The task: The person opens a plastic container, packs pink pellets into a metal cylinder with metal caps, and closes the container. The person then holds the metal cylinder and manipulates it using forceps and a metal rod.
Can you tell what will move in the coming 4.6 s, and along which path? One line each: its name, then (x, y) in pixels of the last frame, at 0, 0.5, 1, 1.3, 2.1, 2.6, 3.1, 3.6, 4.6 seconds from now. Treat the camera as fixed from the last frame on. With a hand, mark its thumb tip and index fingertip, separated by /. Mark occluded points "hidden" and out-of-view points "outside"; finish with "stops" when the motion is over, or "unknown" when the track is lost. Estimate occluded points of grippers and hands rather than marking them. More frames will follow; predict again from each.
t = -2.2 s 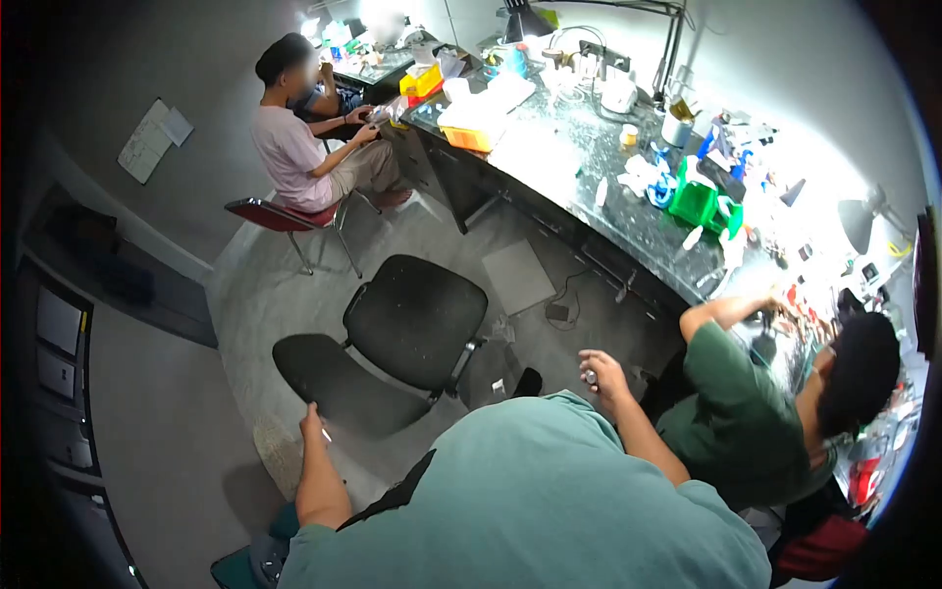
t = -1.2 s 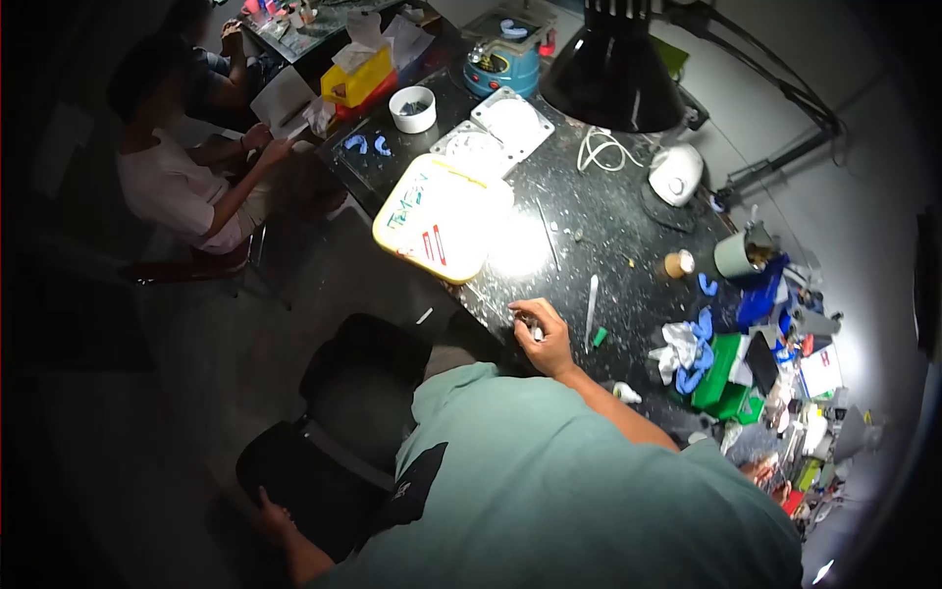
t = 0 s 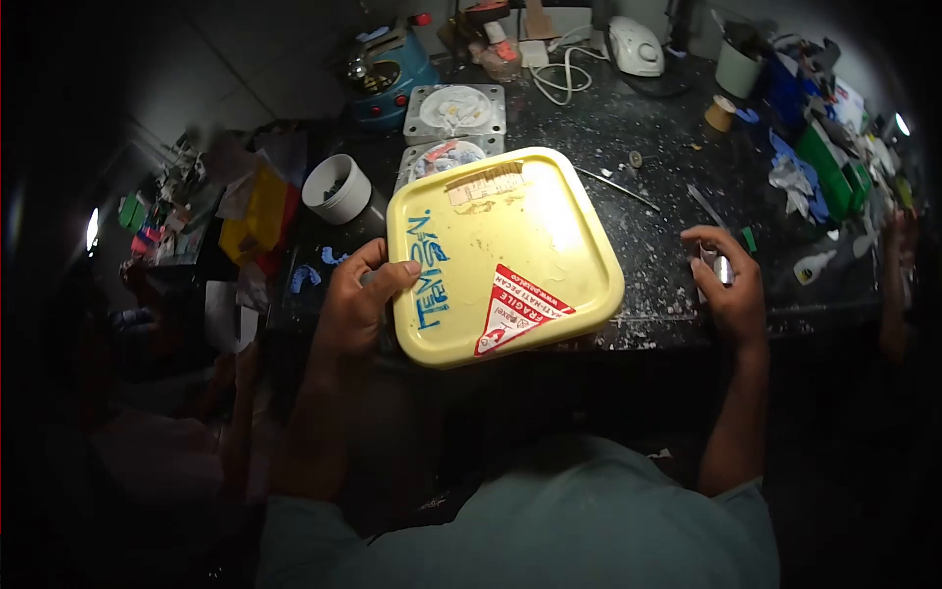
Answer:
yellow container lid: (503, 253) (538, 258) (541, 253) (536, 251) (571, 194) stops
translucent plastic container of pink pellets: (503, 272) (529, 288) (527, 270) stops
long metal cylinder: hidden hidden hidden hidden (357, 317) (436, 330) (606, 349) (589, 354) (556, 362)
bunch of small metal caps: (717, 265) (699, 258) (731, 220) (702, 183) (687, 199) stops
short metal cylinder: hidden (698, 265) (684, 280) stops
left hand: (414, 262)/(423, 256) (409, 240)/(448, 235) (397, 252)/(435, 221) (417, 273)/(419, 235) (314, 266)/(335, 270) (711, 337)/(744, 263) (690, 375)/(725, 327) (690, 394)/(735, 338) (665, 384)/(650, 353)
right hand: (700, 262)/(691, 238) (683, 253)/(684, 221) (710, 225)/(697, 194) (672, 196)/(670, 167) (676, 254)/(705, 245) (684, 361)/(718, 349) (667, 395)/(710, 383) (674, 393)/(721, 383) (633, 427)/(662, 410)

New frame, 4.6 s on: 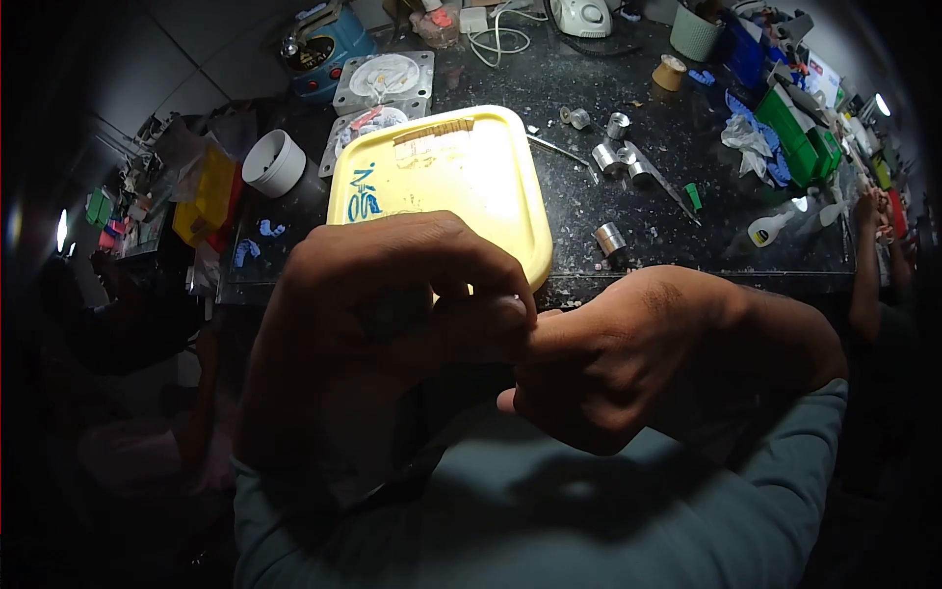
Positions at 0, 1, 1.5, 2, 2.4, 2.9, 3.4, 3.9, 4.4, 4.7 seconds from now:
yellow container lid: (439, 199) (439, 199) (439, 199) (439, 199) (439, 199) (410, 213) (369, 63) (775, 101) (755, 119) (732, 134)
long metal cylinder: (395, 312) (394, 329) (389, 342) (393, 352) hidden hidden hidden hidden (429, 415) (429, 397)
left hand: (518, 339)/(504, 306) (504, 385)/(487, 325) (488, 371)/(479, 327) (503, 373)/(484, 338) (298, 260)/(308, 260) (316, 306)/(344, 285) (344, 297)/(352, 296) (346, 350)/(346, 338) (429, 413)/(451, 422) (468, 407)/(449, 407)
right hand: (524, 388)/(562, 371) (530, 378)/(553, 353) (536, 379)/(533, 370) (522, 391)/(558, 369) (510, 323)/(470, 321) (378, 313)/(362, 240) (387, 129)/(394, 77) (808, 49)/(816, 62) (793, 97)/(828, 118) (747, 72)/(760, 57)

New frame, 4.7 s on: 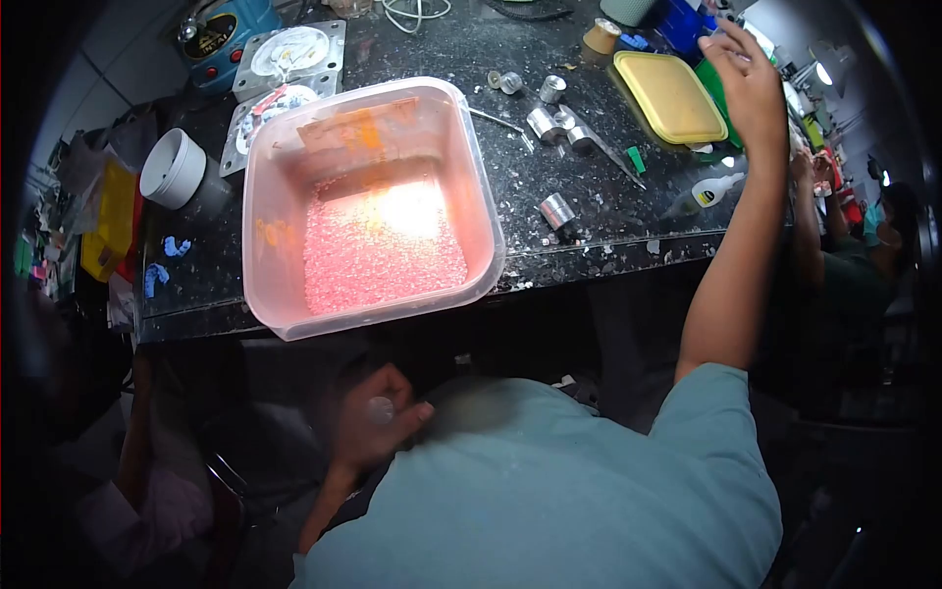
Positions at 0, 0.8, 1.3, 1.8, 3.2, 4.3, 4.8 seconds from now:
long metal cylinder: (381, 411) (292, 464) (276, 464) (300, 468) (279, 358) (275, 367) (281, 373)
shallow metal cap: hidden (575, 99) (575, 99) (575, 99) (351, 301) (364, 318) (370, 318)
left hand: (427, 414)/(406, 417) (337, 444)/(337, 429) (323, 457)/(304, 415) (351, 477)/(327, 406) (336, 345)/(344, 242) (353, 353)/(353, 258) (379, 345)/(348, 258)
right hand: (702, 39)/(713, 25) (587, 124)/(589, 115) (582, 116)/(578, 110) (568, 97)/(565, 84) (396, 312)/(362, 240) (417, 271)/(423, 219) (410, 282)/(408, 259)

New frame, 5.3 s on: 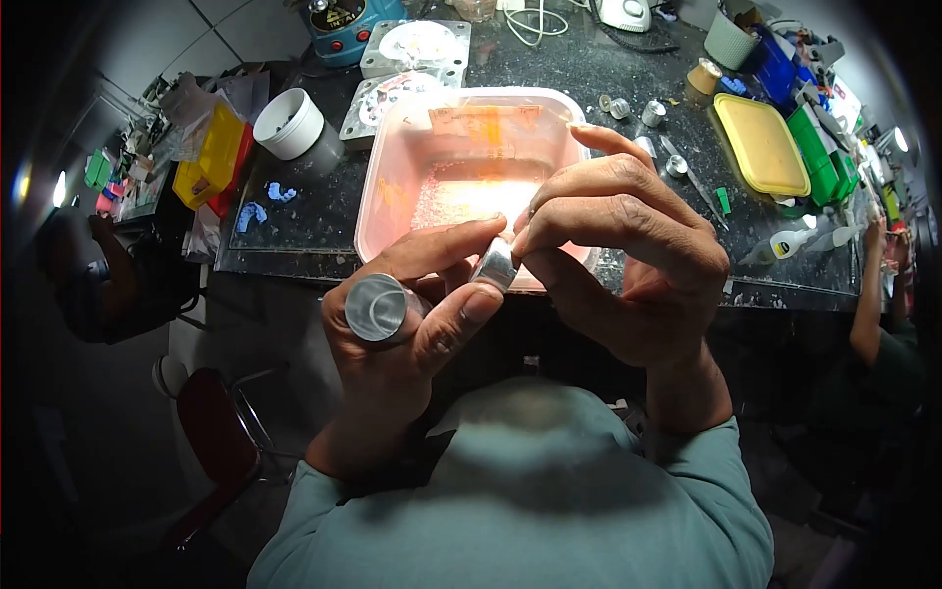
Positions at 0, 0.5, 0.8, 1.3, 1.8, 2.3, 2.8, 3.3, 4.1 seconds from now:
long metal cylinder: (386, 309) (384, 306) (382, 305) (392, 316) (402, 323) (402, 325) (391, 324) (393, 323) (418, 319)
shallow metal cap: (496, 265) (492, 261) (489, 259) (491, 263) (494, 273) (495, 276) (498, 276) (494, 271) (508, 282)
left hand: (491, 302)/(476, 230) (483, 296)/(479, 222) (483, 301)/(474, 223) (487, 299)/(483, 225) (492, 299)/(486, 233) (498, 302)/(488, 238) (490, 304)/(487, 242) (494, 301)/(490, 236) (513, 310)/(510, 254)
right hand: (532, 251)/(532, 237) (536, 249)/(532, 226) (526, 262)/(528, 238) (527, 259)/(532, 236) (525, 256)/(530, 237) (528, 273)/(531, 248) (531, 273)/(535, 245) (528, 266)/(538, 252) (553, 268)/(553, 275)

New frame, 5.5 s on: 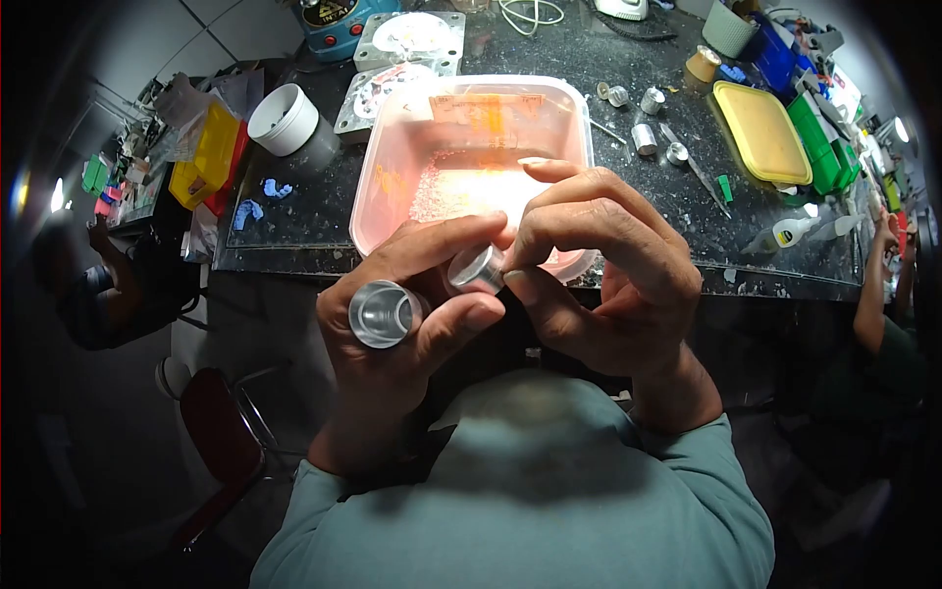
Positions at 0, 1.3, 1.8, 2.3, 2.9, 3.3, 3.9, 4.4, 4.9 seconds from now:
translucent plastic container of pink pellets: (474, 172) (474, 172) (474, 172) (474, 172) (492, 178) (499, 178) (481, 161) (493, 156) (493, 156)
long metal cylinder: (387, 314) (295, 303) (299, 345) (328, 425) (364, 299) (411, 332) (408, 288) (378, 109) (387, 117)
shallow metal cap: (475, 269) (313, 255) (348, 300) (500, 389) (505, 195) (541, 200) (472, 233) (471, 105) (461, 93)
left hand: (494, 312)/(479, 229) (296, 284)/(298, 209) (342, 349)/(323, 271) (407, 434)/(397, 377) (417, 252)/(386, 278) (453, 274)/(420, 296) (454, 244)/(419, 270) (413, 134)/(388, 89) (468, 152)/(452, 120)
right hand: (508, 271)/(512, 242) (565, 304)/(567, 289) (572, 348)/(585, 361) (511, 411)/(470, 369) (520, 209)/(521, 185) (546, 210)/(556, 197) (474, 216)/(501, 231) (476, 82)/(482, 115) (477, 100)/(490, 87)

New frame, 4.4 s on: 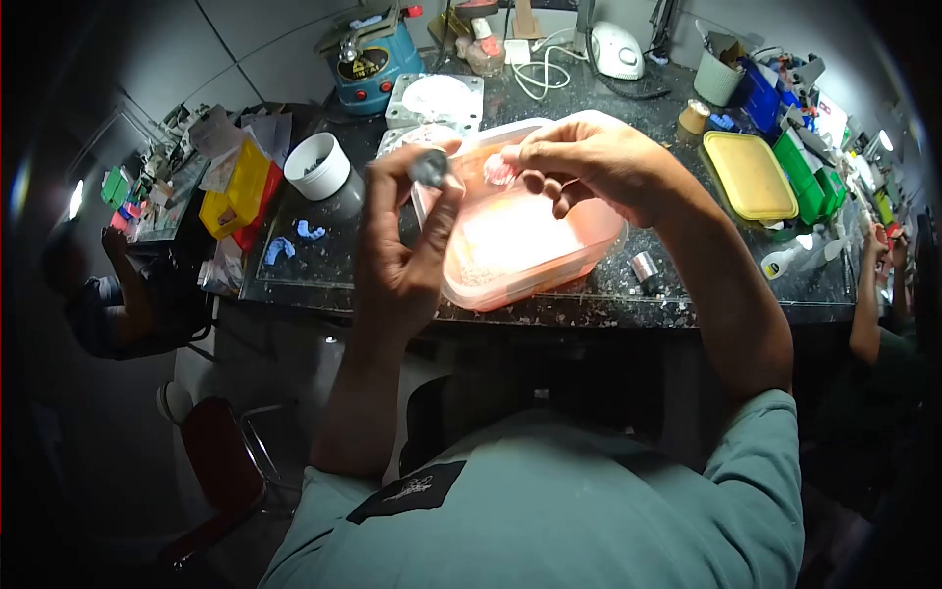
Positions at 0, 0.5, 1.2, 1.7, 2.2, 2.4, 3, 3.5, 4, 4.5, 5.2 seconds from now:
translucent plastic container of pink pellets: (518, 211) (518, 211) (539, 213) (563, 231) (544, 223) (544, 222) (544, 222) (536, 229) (578, 236) (542, 218) (567, 216)
long metal cylinder: (430, 171) (430, 176) (446, 227) (476, 331) (474, 248) (500, 250) (507, 248) (410, 214) (465, 249) (387, 219) (536, 201)
shallow metal cap: (499, 171) (492, 161) (539, 248) (534, 245) (529, 241) (536, 181) (520, 208) (549, 235) (553, 277) (511, 268) (573, 135)
left hand: (459, 193)/(436, 154) (495, 209)/(482, 182) (489, 232)/(467, 215) (522, 309)/(486, 294) (480, 252)/(472, 215) (518, 253)/(506, 226) (526, 252)/(512, 223) (455, 202)/(423, 200) (530, 236)/(486, 228) (444, 203)/(401, 202) (558, 216)/(538, 175)
right hand: (504, 153)/(507, 178) (505, 167)/(515, 156) (554, 251)/(568, 253) (524, 299)/(535, 292) (533, 228)/(545, 240) (541, 171)/(545, 190) (546, 230)/(549, 202) (567, 247)/(571, 230) (559, 281)/(576, 280) (513, 254)/(535, 276) (586, 117)/(587, 147)

